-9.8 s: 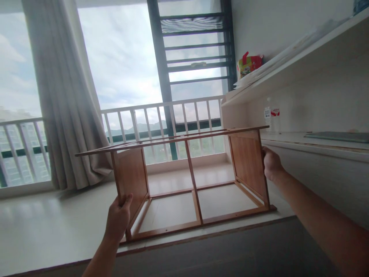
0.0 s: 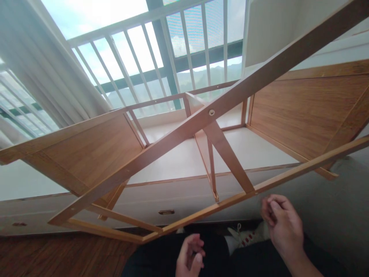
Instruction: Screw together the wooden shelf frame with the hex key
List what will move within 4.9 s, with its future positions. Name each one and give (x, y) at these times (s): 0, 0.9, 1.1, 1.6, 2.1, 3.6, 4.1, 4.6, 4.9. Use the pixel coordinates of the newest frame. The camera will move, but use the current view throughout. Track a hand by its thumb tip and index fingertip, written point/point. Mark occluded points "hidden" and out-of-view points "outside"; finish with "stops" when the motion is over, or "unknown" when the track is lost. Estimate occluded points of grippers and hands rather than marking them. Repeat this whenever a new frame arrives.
wooden shelf frame: (206, 150) (207, 149) (206, 149) (204, 150) (195, 155) (202, 155) (203, 154) (199, 147) (197, 137)
right hand: (269, 199)/(267, 202) (253, 204)/(252, 206) (248, 206)/(246, 208) (260, 210)/(256, 210) (277, 210)/(271, 211) unknown

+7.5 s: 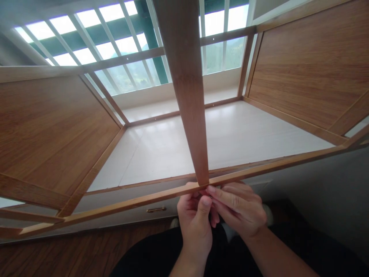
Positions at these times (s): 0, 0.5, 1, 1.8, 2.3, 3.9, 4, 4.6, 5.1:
silver L-shaped hex key: hidden hidden (236, 214) (235, 213) hidden (223, 226) (224, 226) (222, 222) (220, 214)
left hand: (205, 197)/(209, 197) (207, 193)/(209, 191) (205, 193)/(201, 184) (206, 189)/(201, 183) (206, 191)/(203, 190) (219, 219)/(228, 231) (223, 219)/(230, 232) (218, 204)/(228, 219) (215, 199)/(224, 209)
right hand: (211, 197)/(208, 188) (212, 196)/(212, 193) (210, 197)/(211, 193) (211, 194)/(215, 196) (212, 193)/(216, 204) (224, 232)/(214, 237) unknown

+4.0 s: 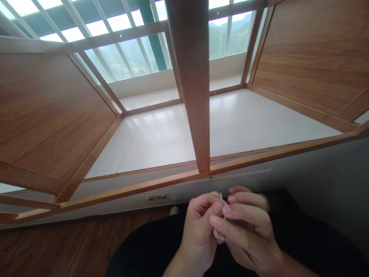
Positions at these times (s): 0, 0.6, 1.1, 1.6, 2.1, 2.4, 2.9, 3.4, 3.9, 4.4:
silver L-shaped hex key: (223, 211) (221, 207) (219, 199) (219, 201) (221, 202) (220, 201) (220, 203) (222, 205) (221, 198) (221, 197)
left hand: (221, 204)/(228, 216) (217, 190)/(227, 204) (214, 185)/(223, 195) (215, 184)/(222, 196) (216, 184)/(222, 195) (216, 183)/(222, 195) (216, 185)/(224, 197) (215, 183)/(222, 193) (215, 184)/(224, 195) (215, 182)/(222, 191)

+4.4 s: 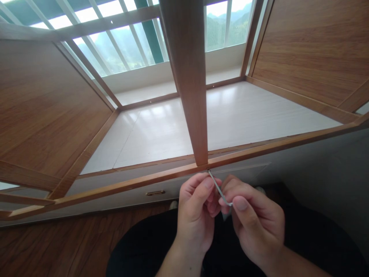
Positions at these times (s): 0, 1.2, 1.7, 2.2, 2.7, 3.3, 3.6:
right hand: (237, 202)/(223, 208) (231, 205)/(232, 211) (231, 214)/(233, 213) (227, 219)/(229, 215) (225, 216)/(233, 207) (223, 214)/(231, 207) (224, 212)/(234, 206)

